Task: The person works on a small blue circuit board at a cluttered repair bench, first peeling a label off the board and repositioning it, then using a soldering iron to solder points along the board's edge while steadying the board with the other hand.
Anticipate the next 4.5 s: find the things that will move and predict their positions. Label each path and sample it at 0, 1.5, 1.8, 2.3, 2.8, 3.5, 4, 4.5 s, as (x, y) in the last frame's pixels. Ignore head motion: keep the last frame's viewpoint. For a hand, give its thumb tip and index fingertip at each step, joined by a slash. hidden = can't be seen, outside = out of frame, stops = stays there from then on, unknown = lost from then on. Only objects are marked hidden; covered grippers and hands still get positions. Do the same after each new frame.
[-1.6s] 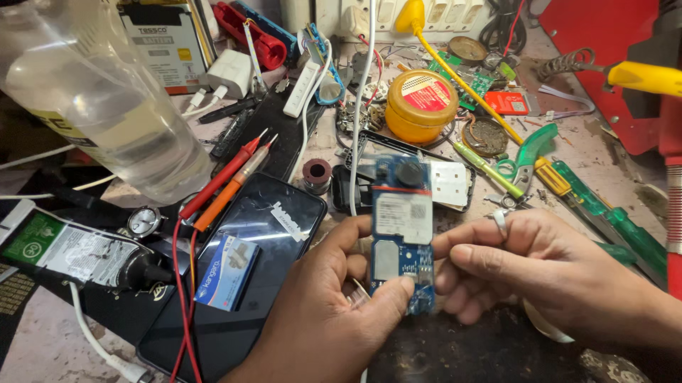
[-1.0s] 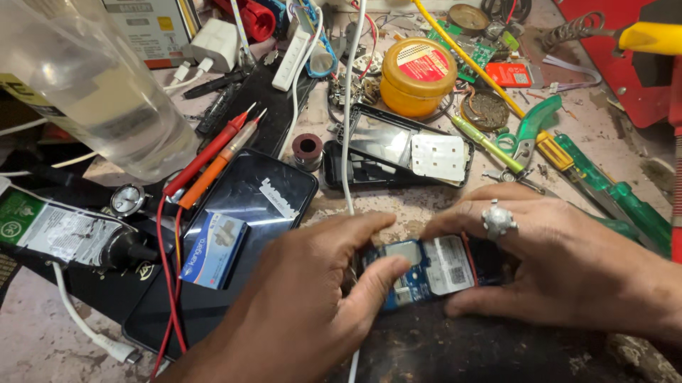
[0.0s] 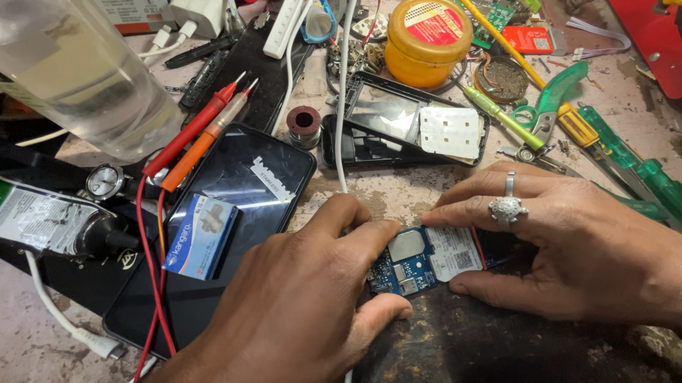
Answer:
small spool of thin copper wire: hidden (354, 270) (340, 241) (349, 247) (358, 253) (370, 255) (355, 242) (350, 242)
left hand: (403, 316)/(395, 223) (438, 252)/(423, 255) (410, 207)/(412, 216) (398, 216)/(407, 190) (474, 304)/(424, 202) (437, 259)/(425, 242) (433, 243)/(420, 243) (421, 243)/(411, 237)
right hand: (467, 288)/(426, 218) (469, 354)/(442, 227) (456, 284)/(428, 249) (427, 312)/(425, 250) (468, 235)/(461, 224) (477, 229)/(466, 208) (487, 218)/(465, 191) outside/(435, 369)

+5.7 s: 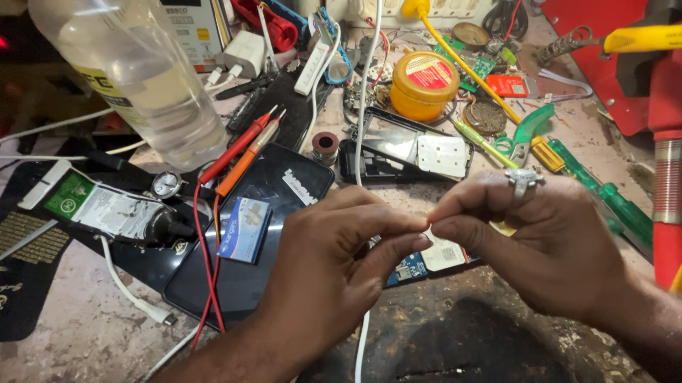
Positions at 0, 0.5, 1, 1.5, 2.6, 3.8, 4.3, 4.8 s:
left hand: (422, 245)/(422, 224) (416, 244)/(414, 229) (416, 255)/(415, 245) (429, 270)/(428, 249) (424, 273)/(417, 263) (402, 268)/(400, 262) (396, 288)/(400, 273) (398, 292)/(402, 274)
right hand: (447, 227)/(440, 223) (447, 240)/(438, 237) (455, 270)/(445, 237) (450, 263)/(452, 246) (447, 269)/(448, 256) (448, 277)/(437, 208) (449, 278)/(441, 207) (450, 275)/(440, 203)

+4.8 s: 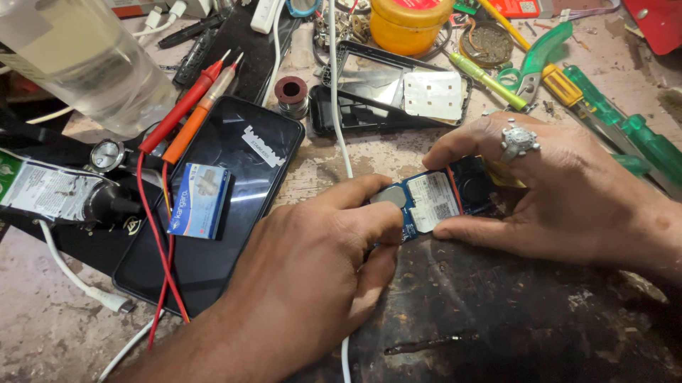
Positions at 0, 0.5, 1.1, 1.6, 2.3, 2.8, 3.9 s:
blue circuit board: (426, 202) (426, 203) (428, 203) (422, 198) (414, 200) (418, 207) (413, 216)
left hand: (390, 256)/(394, 237) (392, 257)/(386, 244) (381, 264)/(379, 251) (393, 252)/(390, 237) (393, 254)/(388, 238) (394, 257)/(386, 246) (388, 258)/(379, 245)
right hand: (449, 232)/(436, 154) (450, 233)/(437, 157) (446, 238)/(429, 166) (428, 259)/(410, 237) (423, 249)/(420, 236) (445, 223)/(436, 199) (455, 268)/(417, 245)

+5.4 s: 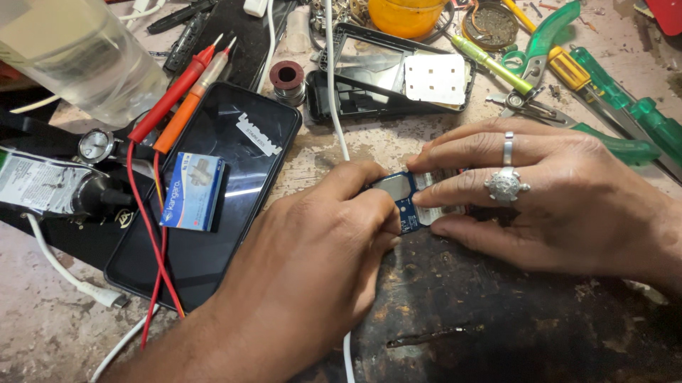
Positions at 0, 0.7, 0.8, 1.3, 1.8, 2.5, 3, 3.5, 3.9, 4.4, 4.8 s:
blue circuit board: (418, 198) (428, 186) (427, 187) (427, 187) (427, 198) (429, 184) (428, 185) (426, 176) stops
left hand: (385, 245)/(379, 232) (405, 235)/(393, 218) (409, 236)/(401, 218) (412, 236)/(410, 225) (391, 235)/(382, 226) (396, 231)/(382, 222) (394, 233)/(382, 222) (394, 234)/(387, 223) (406, 243)/(394, 214) (402, 234)/(394, 223) (403, 237)/(388, 226)
right hand: (450, 234)/(426, 205) (435, 245)/(420, 218) (438, 238)/(424, 220) (445, 234)/(442, 217) (442, 240)/(411, 166) (441, 221)/(427, 164) (439, 222)/(422, 172) (428, 235)/(418, 219) (427, 230)/(424, 214) (436, 217)/(432, 203) (445, 214)/(436, 190)

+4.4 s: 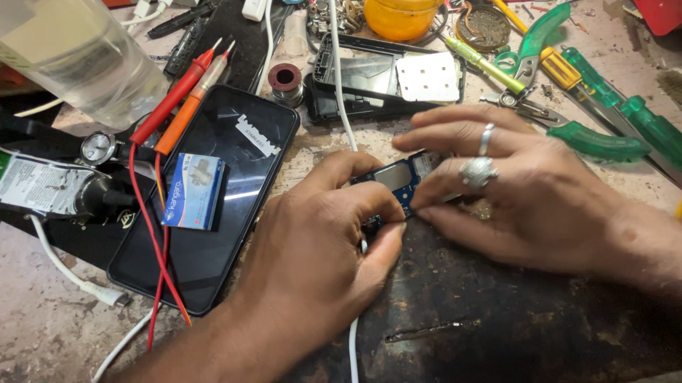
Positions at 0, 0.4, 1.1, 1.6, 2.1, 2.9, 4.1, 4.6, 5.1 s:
left hand: (400, 232)/(392, 222) (401, 235)/(386, 224) (400, 231)/(385, 224) (391, 232)/(384, 223) (396, 233)/(386, 223) (398, 236)/(389, 226) (396, 221)/(394, 213) stops
right hand: (433, 216)/(429, 202) (442, 212)/(432, 189) (416, 213)/(426, 189) (414, 212)/(431, 189) (422, 208)/(422, 181) (425, 199)/(419, 174) (435, 221)/(437, 215) (426, 228)/(422, 216) (439, 221)/(434, 208)

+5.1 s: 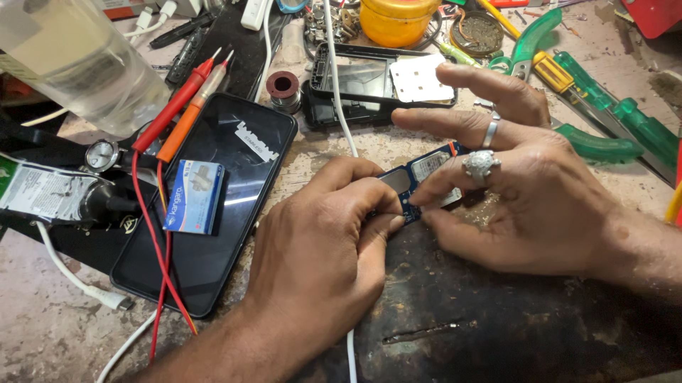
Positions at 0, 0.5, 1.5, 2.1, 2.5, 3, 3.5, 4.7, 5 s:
right hand: (437, 224)/(432, 210) (434, 224)/(430, 217) (429, 232)/(422, 220) (437, 219)/(438, 211) (420, 224)/(422, 220) (438, 224)/(435, 213) (426, 223)/(430, 223) (486, 210)/(489, 205) (560, 324)/(571, 318)

